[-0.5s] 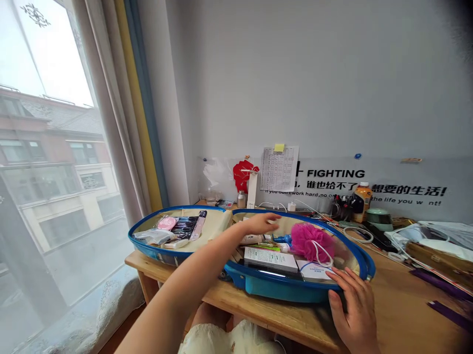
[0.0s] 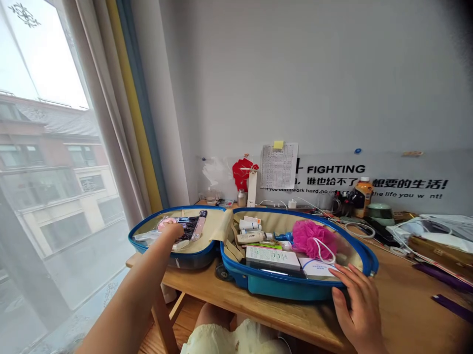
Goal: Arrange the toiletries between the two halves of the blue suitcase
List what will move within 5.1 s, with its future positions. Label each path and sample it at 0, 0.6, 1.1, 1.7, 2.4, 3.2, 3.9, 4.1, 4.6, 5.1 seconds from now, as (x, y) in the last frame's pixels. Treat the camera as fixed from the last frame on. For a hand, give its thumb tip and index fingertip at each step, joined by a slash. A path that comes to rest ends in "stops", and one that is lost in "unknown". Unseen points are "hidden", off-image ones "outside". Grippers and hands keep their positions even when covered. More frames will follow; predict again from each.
round pink case: (174, 213) (181, 201) (280, 230) (282, 238) stops
pack of cotton swabs: (181, 245) (181, 245) (181, 245) (181, 245) (181, 245) (182, 221) (293, 260) (292, 268) stops

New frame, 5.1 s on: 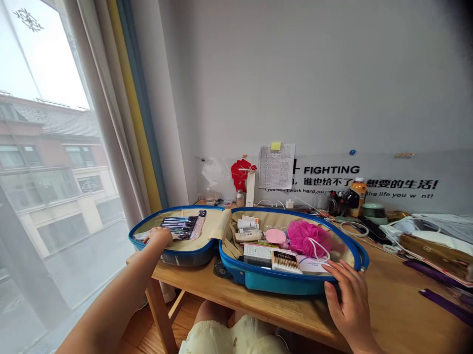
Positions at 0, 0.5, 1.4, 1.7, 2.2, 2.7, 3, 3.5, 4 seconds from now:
white pack of wipes: (146, 235) (169, 215) (281, 231) (275, 234) stops
multipack of toothbrushes: (183, 227) (183, 227) (183, 227) (183, 227) (175, 226) (175, 223) (184, 204) (238, 205) (250, 238)
left hand: (168, 245)/(169, 232) (175, 217)/(171, 219) (276, 234)/(284, 226) (281, 236)/(282, 229) (202, 224)/(198, 220) (192, 215)/(190, 216) (183, 209)/(183, 210) (230, 224)/(236, 221) (247, 249)/(252, 246)

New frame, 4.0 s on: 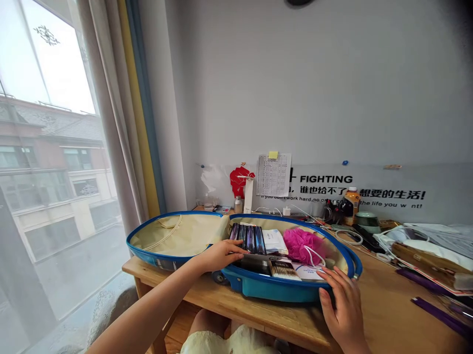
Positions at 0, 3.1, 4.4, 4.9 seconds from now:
multipack of toothbrushes: (248, 242) hidden (210, 264) (210, 264)
left hand: (245, 255)/(250, 252) (210, 278)/(215, 270) (189, 281)/(194, 269) (188, 281)/(193, 269)

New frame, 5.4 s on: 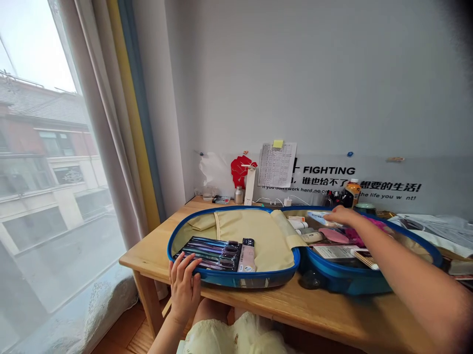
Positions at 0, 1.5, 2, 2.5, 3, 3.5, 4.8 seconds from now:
round pink case: (334, 235) (334, 235) (330, 223) (327, 212) (208, 236) (190, 241) (196, 234)

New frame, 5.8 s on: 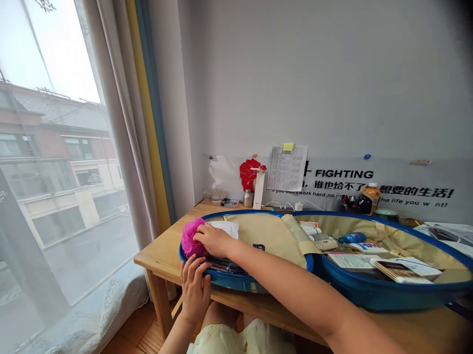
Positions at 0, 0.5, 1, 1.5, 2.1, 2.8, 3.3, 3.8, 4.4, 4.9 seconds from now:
pink mesh bath pouf: (194, 238) (196, 236) (190, 226) stops
pack of cotton swabs: (399, 270) (399, 270) (399, 270) (378, 269) (291, 219) (235, 229) (240, 228) stops
cream-colored bottle: (325, 243) (325, 243) (325, 243) (325, 243) (325, 243) (325, 243) (325, 243) (309, 242) (312, 243) (302, 207)
left hand: (205, 274)/(209, 265) (215, 274)/(220, 269) (207, 264)/(209, 261) (194, 260)/(196, 256) stops
right hand: (202, 240)/(194, 240) (213, 231)/(201, 223) (317, 214)/(312, 215) (356, 268)/(362, 259) (290, 229)/(285, 216) (233, 236)/(233, 230) (278, 211)/(280, 211) (309, 245)/(311, 242) (314, 247)/(318, 243) (304, 212)/(307, 218)

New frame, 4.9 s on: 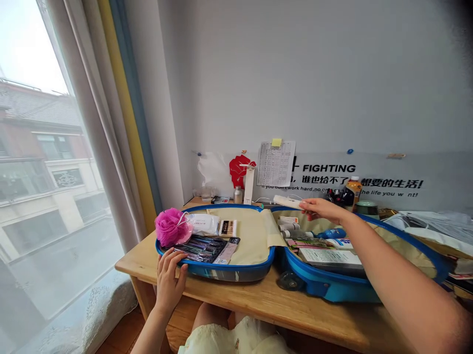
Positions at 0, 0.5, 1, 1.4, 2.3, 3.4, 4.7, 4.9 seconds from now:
cream-colored bottle: (289, 203) (218, 230) (207, 235) stops
small white bottle: (289, 219) (289, 219) (289, 219) (289, 219) (290, 221) (290, 219) (201, 241) (201, 241)
right hand: (292, 207)/(295, 213) (225, 230)/(228, 232) (211, 234)/(213, 233) unknown

